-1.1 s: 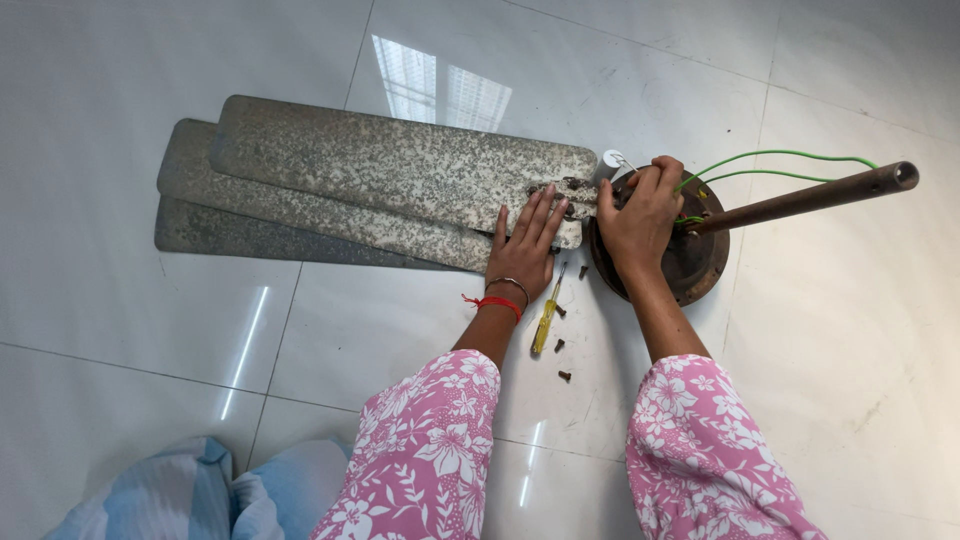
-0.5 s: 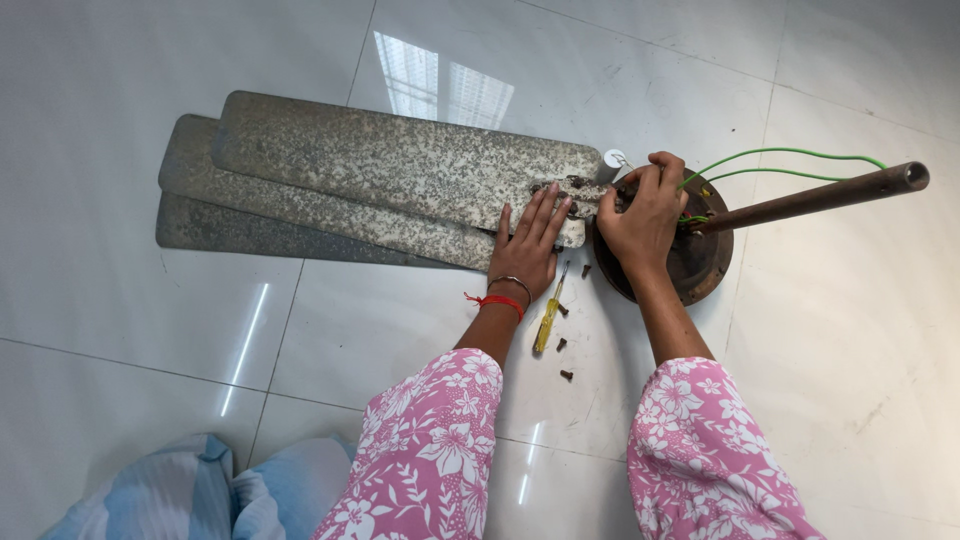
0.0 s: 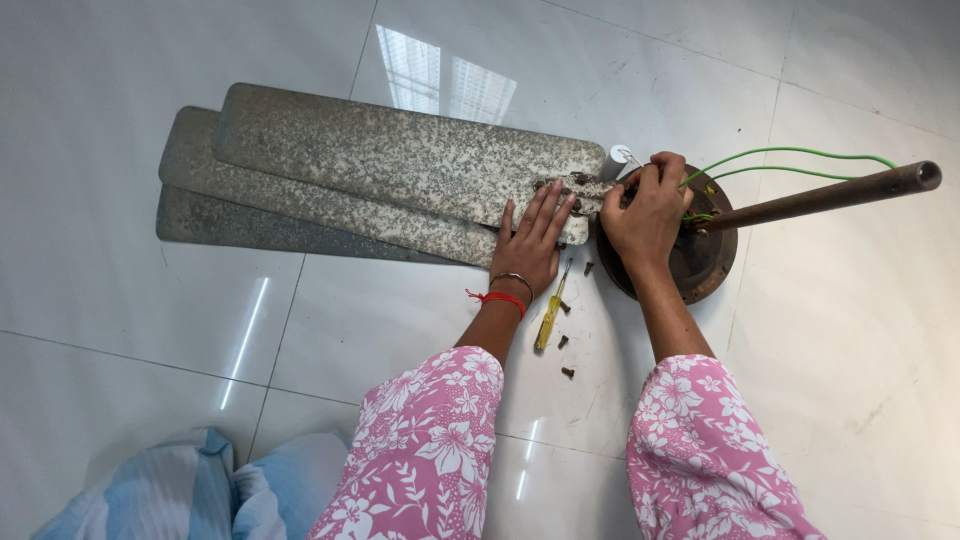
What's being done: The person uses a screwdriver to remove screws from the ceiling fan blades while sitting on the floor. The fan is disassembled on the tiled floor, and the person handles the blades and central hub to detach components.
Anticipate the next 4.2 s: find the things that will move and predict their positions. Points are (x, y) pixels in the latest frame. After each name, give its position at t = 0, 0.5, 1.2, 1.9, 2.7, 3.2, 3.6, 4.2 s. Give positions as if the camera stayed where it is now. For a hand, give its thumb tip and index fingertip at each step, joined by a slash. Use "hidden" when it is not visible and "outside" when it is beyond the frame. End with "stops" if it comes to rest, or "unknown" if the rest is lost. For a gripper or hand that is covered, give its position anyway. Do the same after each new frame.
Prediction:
small dark screw: hidden hidden (588, 312) hidden hidden hidden hidden (582, 374)
left hand: (556, 249)/(573, 196) (556, 250)/(574, 197) (555, 246)/(580, 200) (555, 243)/(582, 199) (557, 250)/(582, 202) (575, 260)/(578, 201) (571, 257)/(579, 200) (568, 253)/(570, 194)
right hand: (621, 190)/(632, 185) (627, 185)/(633, 176) (584, 314)/(591, 304) (575, 309)/(577, 293) (544, 339)/(551, 325) (513, 324)/(536, 314) (553, 331)/(563, 330) (580, 246)/(578, 190)

